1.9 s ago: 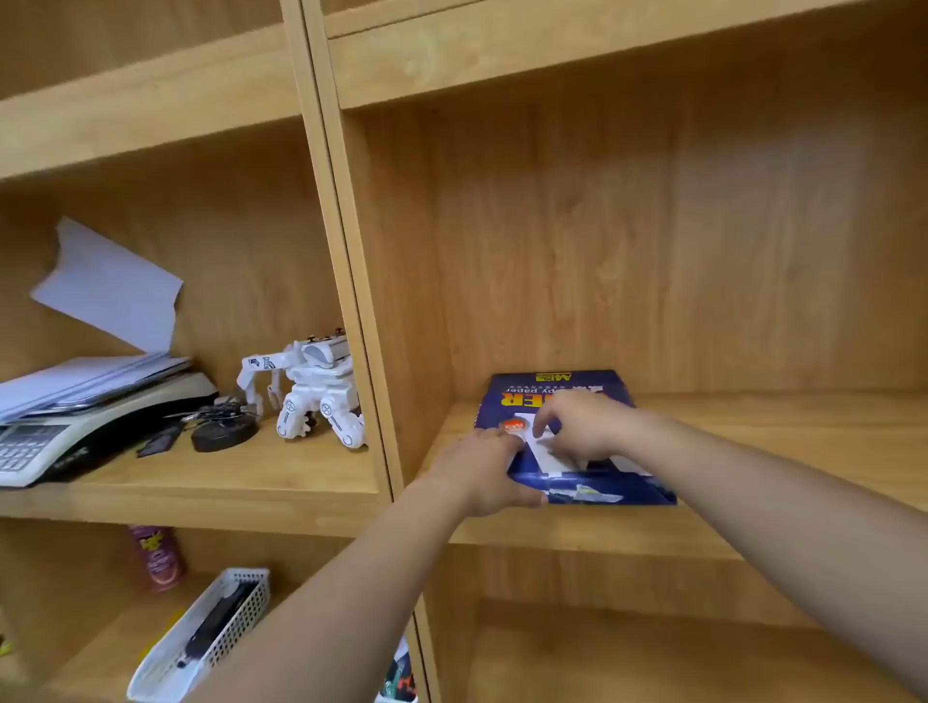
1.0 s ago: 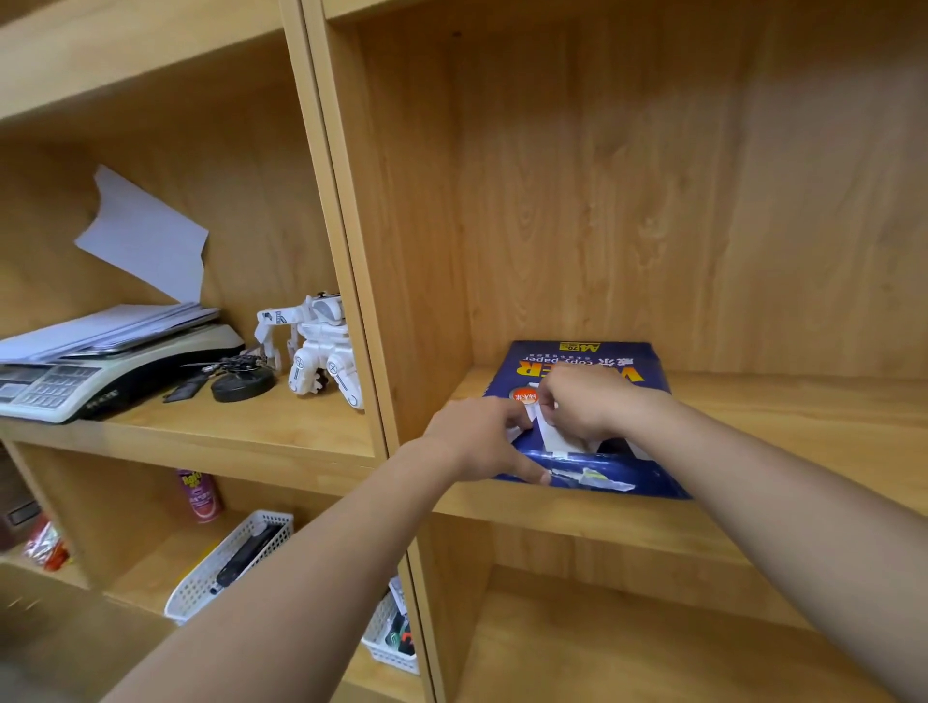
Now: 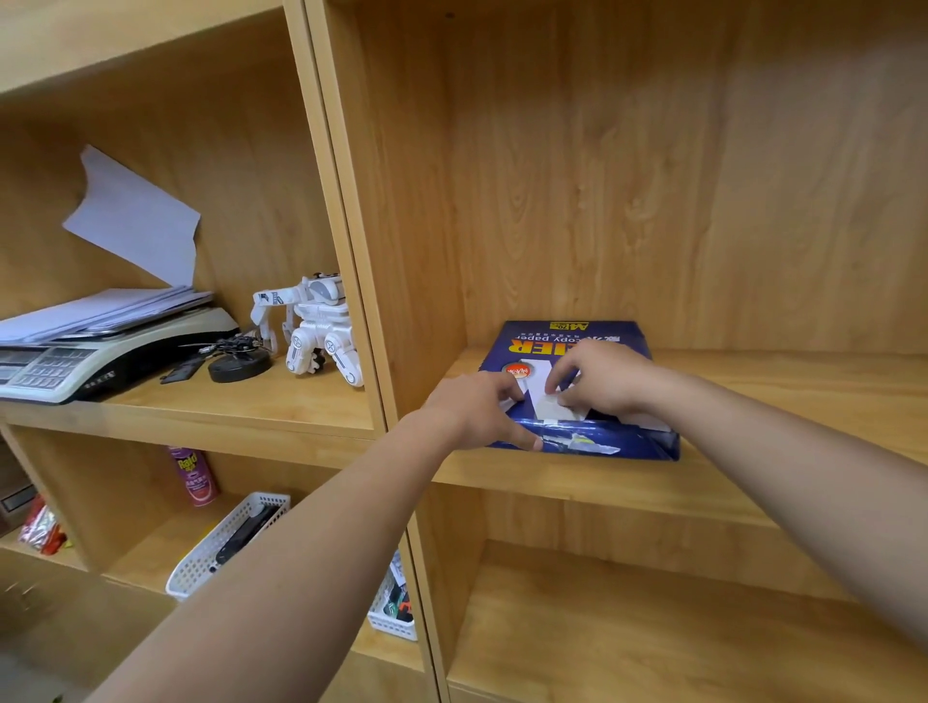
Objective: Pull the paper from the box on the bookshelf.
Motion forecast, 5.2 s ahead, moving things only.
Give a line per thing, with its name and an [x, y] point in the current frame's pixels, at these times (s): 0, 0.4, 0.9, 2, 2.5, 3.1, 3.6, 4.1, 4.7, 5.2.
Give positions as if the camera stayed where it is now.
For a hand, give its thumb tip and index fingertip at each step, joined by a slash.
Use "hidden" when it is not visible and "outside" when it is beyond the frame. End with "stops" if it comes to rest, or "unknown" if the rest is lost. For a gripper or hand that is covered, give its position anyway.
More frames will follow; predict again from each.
blue copy paper package: [574, 384] [570, 385] [555, 379] [527, 375] [518, 376] [523, 380] [533, 388] [548, 394] [552, 397] [561, 395]
left hand: [545, 443]/[521, 395] [545, 442]/[521, 395] [542, 439]/[521, 397] [530, 425]/[518, 401] [527, 425]/[493, 421] [529, 429]/[515, 409] [521, 466]/[513, 401] [510, 477]/[518, 395] stops
right hand: [560, 397]/[545, 395] [555, 390]/[552, 402] [564, 391]/[557, 404] [573, 414]/[568, 425] [581, 427]/[572, 439] [575, 486]/[571, 485] [534, 572]/[541, 536] [540, 633]/[565, 546] [569, 538]/[560, 538] [557, 484]/[570, 493]

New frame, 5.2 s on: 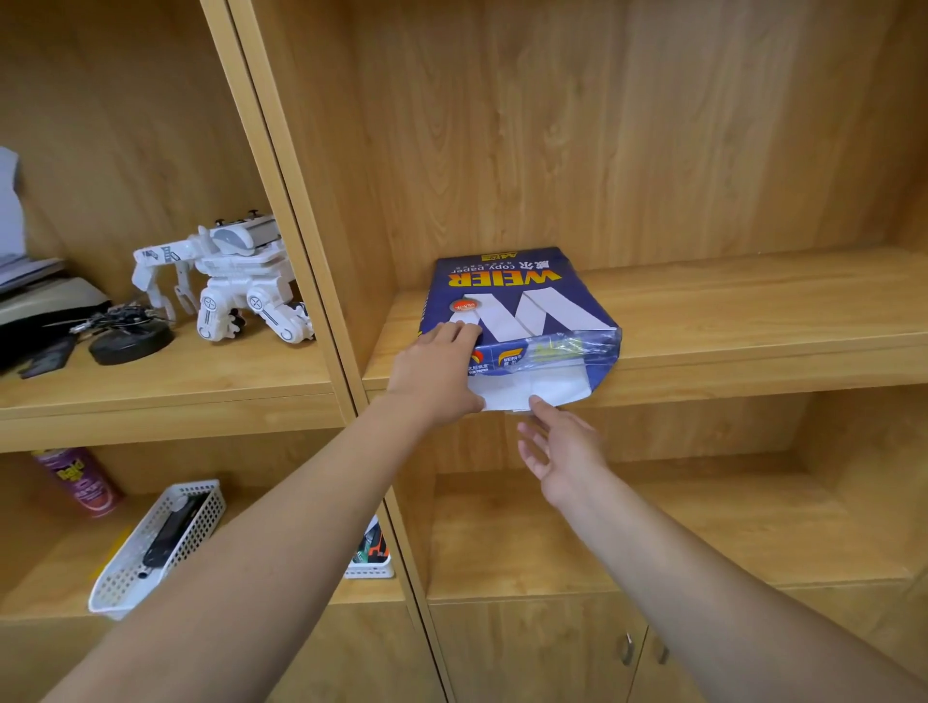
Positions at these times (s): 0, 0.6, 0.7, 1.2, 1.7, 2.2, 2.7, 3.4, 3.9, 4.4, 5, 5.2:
left hand: [482, 394]/[476, 326] [482, 385]/[474, 324] [483, 385]/[475, 323] [478, 384]/[476, 323] [472, 376]/[462, 324] [441, 340]/[443, 313] [447, 371]/[446, 347] [468, 362]/[477, 323] [504, 353]/[500, 337] [509, 346]/[502, 342] stops
right hand: [525, 398]/[534, 405] [531, 388]/[546, 417] [532, 389]/[546, 418] [580, 394]/[594, 418] [583, 385]/[585, 354] [580, 359]/[571, 323] [625, 370]/[597, 330] [593, 355]/[574, 339] [567, 338]/[552, 325] [558, 334]/[557, 334] stops

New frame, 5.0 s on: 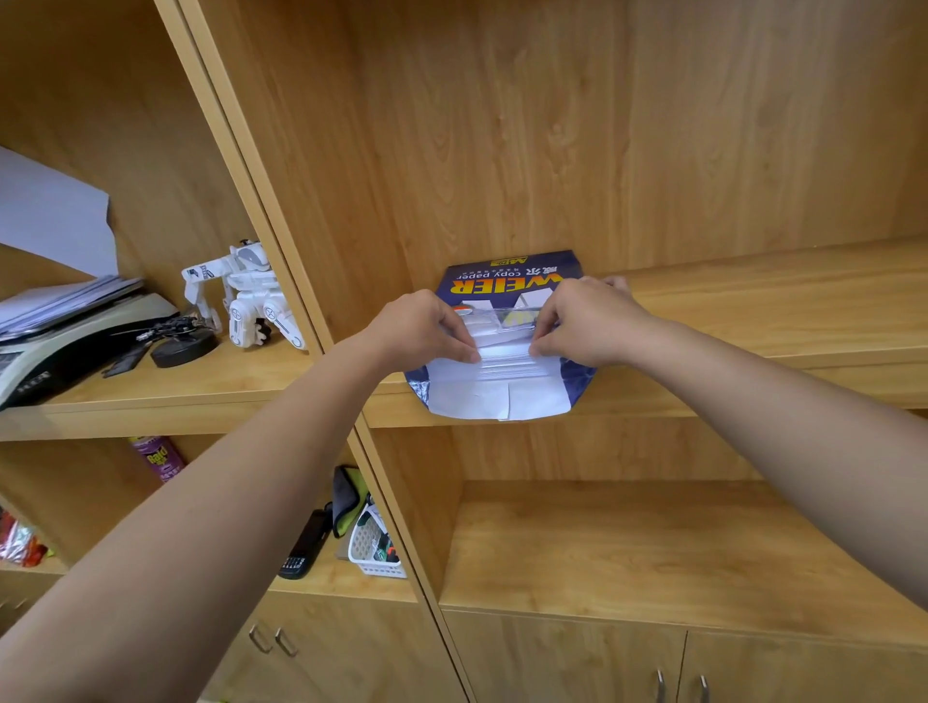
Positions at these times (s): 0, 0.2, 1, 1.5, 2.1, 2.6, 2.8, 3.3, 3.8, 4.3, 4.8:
blue copy paper package: [506, 317] [505, 317] [503, 317] [500, 317] [499, 318] [488, 316] [480, 314] [462, 315] stops
left hand: [481, 357]/[476, 353] [481, 354]/[475, 352] [479, 349]/[475, 350] [479, 353]/[476, 352] [475, 347]/[474, 349] [472, 338]/[471, 342] [473, 340]/[472, 344] [448, 363]/[412, 297] [449, 361]/[406, 294] [448, 362]/[421, 308] [443, 360]/[437, 353]
right hand: [531, 340]/[535, 343] [531, 340]/[533, 342] [524, 336]/[526, 339] [523, 339]/[525, 339] [519, 338]/[525, 341] [501, 335]/[501, 345] [490, 337]/[496, 345] [500, 340]/[507, 348] [499, 340]/[506, 352] [505, 356]/[499, 367] [506, 357]/[507, 365]

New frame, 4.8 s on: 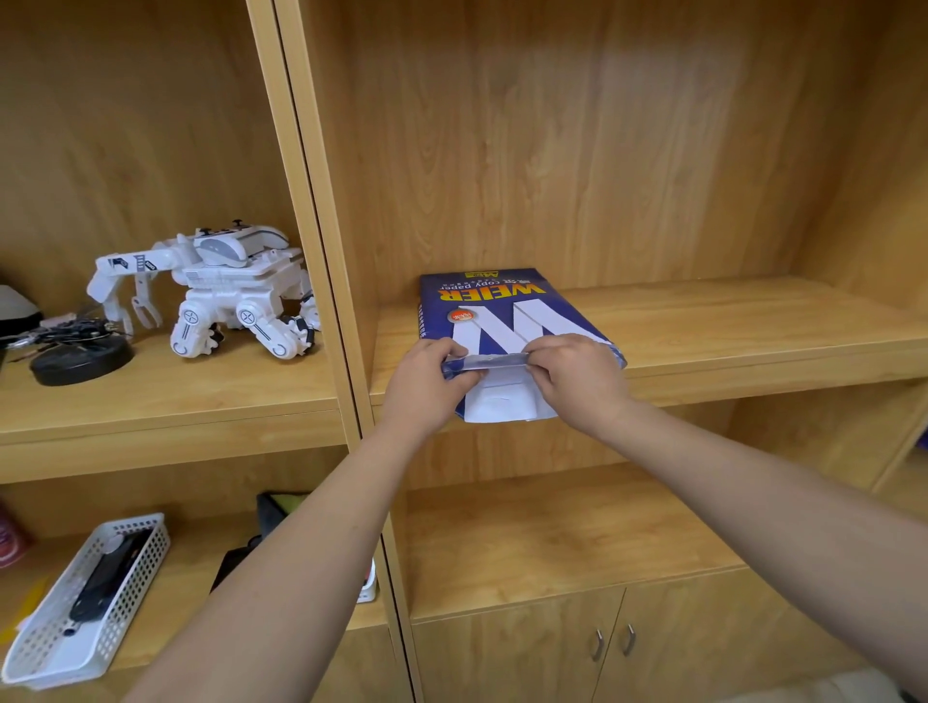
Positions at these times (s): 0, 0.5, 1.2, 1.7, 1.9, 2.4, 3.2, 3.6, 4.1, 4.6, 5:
white paper sheets: hidden hidden [502, 377] [502, 387] [505, 390] [547, 419] [552, 463] [562, 482] [589, 548] [618, 678] outside
left hand: [477, 366]/[465, 360] [471, 371]/[467, 355] [458, 378]/[462, 346] [446, 381]/[462, 346] [442, 381]/[462, 346] [446, 411]/[422, 355] [494, 541]/[485, 482] [502, 576]/[486, 515] [493, 617]/[489, 560] [434, 544]/[459, 503] [568, 635]/[575, 539]
right hand: [538, 362]/[534, 369] [545, 368]/[538, 379] [550, 377]/[544, 388] [560, 388]/[556, 400] [562, 398]/[555, 405] [587, 460]/[580, 464] [646, 553]/[656, 518] [638, 599]/[615, 557] [687, 699]/[669, 661] outside outside

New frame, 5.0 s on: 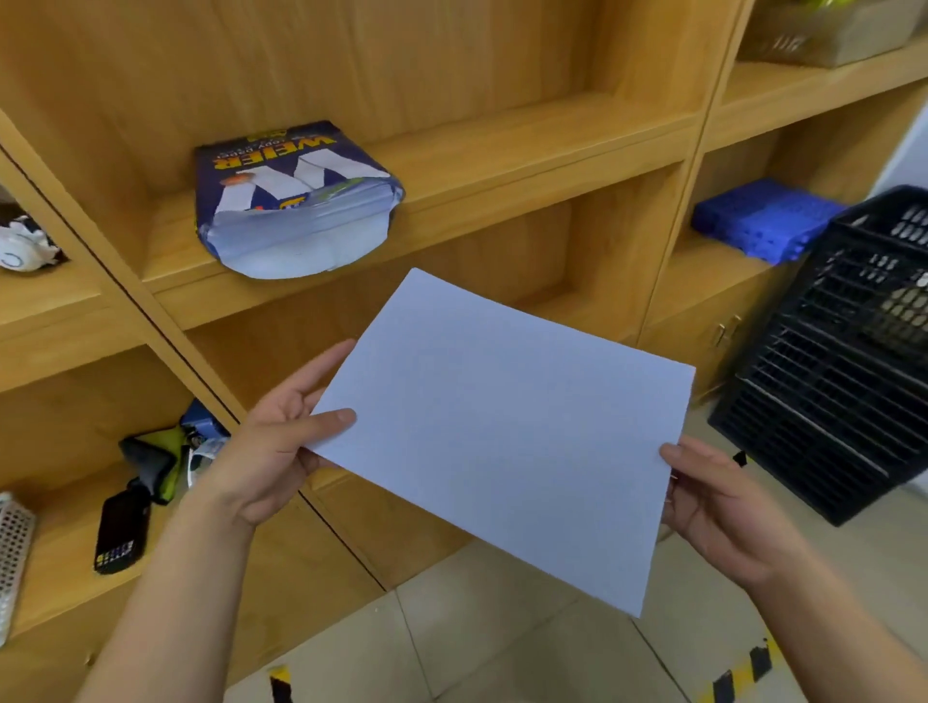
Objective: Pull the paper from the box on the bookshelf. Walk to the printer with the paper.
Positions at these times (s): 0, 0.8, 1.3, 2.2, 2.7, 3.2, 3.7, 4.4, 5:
white paper sheets: [508, 431] [906, 514] outside outside outside hidden hidden hidden hidden
left hand: [357, 416]/[360, 347] [778, 428]/[780, 379] outside outside outside unknown
right hand: [659, 450]/[621, 433] outside outside outside outside unknown

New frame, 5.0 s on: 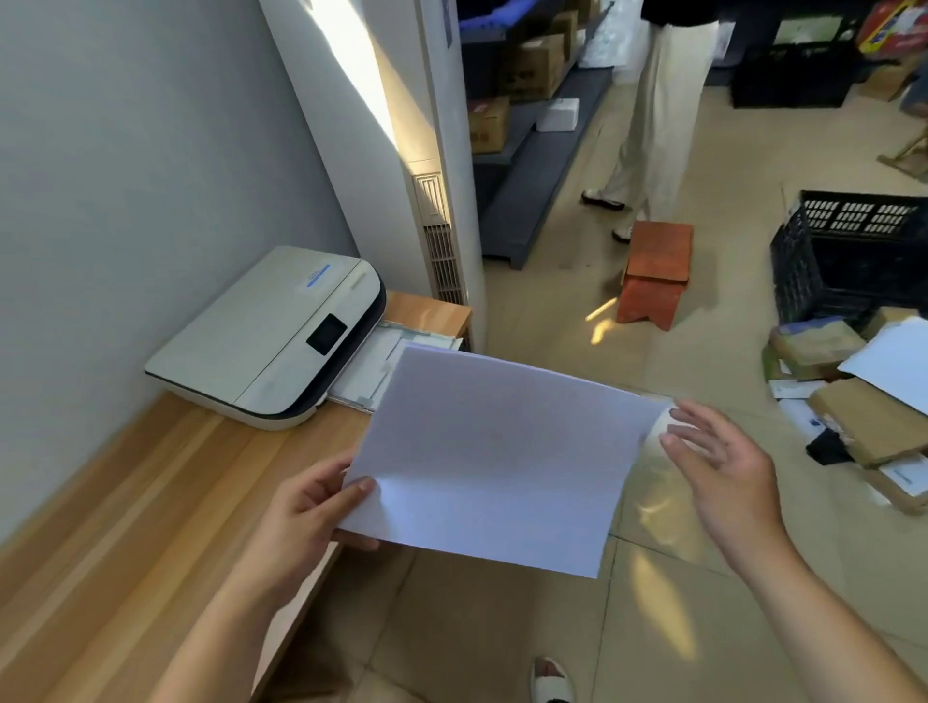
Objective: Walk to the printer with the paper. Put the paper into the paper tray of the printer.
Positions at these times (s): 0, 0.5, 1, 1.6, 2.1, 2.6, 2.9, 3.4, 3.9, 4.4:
white paper sheets: [500, 457] [496, 378] [488, 292] [454, 304] [462, 356] [456, 377] [452, 377] [437, 370] [419, 366] [410, 366]
left hand: [364, 482]/[382, 451] [403, 376]/[421, 360] [396, 289]/[401, 277] [436, 356]/[412, 336] [474, 407]/[440, 393] [474, 427]/[439, 421] [468, 429]/[435, 419] [461, 421]/[421, 412] [437, 410]/[410, 414] [428, 420]/[407, 420]
right hand: [664, 438]/[673, 403] [594, 354]/[580, 349] [554, 276]/[549, 277] [505, 295]/[496, 298] [505, 335]/[500, 338] [497, 349]/[488, 348] [508, 349]/[489, 350] [496, 352]/[472, 346] [481, 347]/[457, 343] [466, 346]/[445, 342]

